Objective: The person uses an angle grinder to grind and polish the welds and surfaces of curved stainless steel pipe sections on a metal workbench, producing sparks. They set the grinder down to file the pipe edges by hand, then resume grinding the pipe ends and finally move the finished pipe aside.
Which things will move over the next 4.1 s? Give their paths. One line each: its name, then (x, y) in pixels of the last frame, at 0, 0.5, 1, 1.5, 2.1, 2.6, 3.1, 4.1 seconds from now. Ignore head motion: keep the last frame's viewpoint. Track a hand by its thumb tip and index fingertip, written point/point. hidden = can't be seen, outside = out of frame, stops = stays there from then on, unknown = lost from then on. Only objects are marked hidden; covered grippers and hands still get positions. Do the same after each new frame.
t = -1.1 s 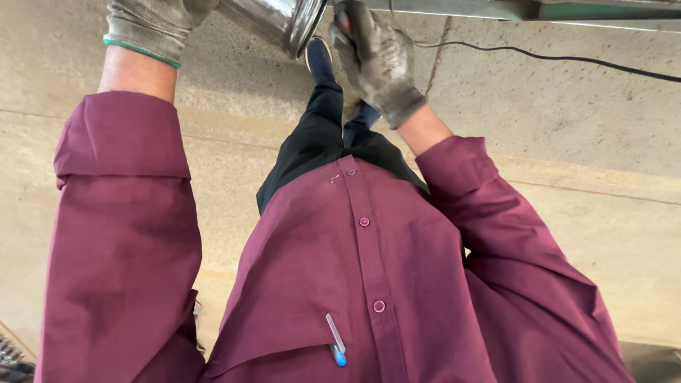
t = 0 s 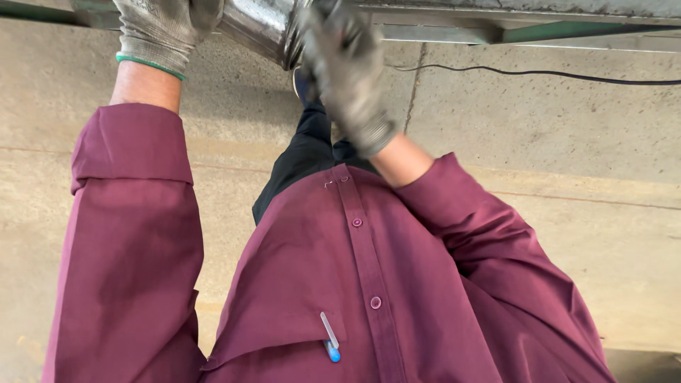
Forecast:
small hand file with dark red handle: hidden hidden (334, 109) (351, 106) (382, 100) (354, 103) (385, 31) outside
right hand: (313, 27)/(318, 49) (323, 5)/outside (317, 63)/(311, 75) (358, 50)/(358, 40) (391, 25)/(373, 51) (335, 93)/(342, 86) (336, 61)/(336, 52) outside

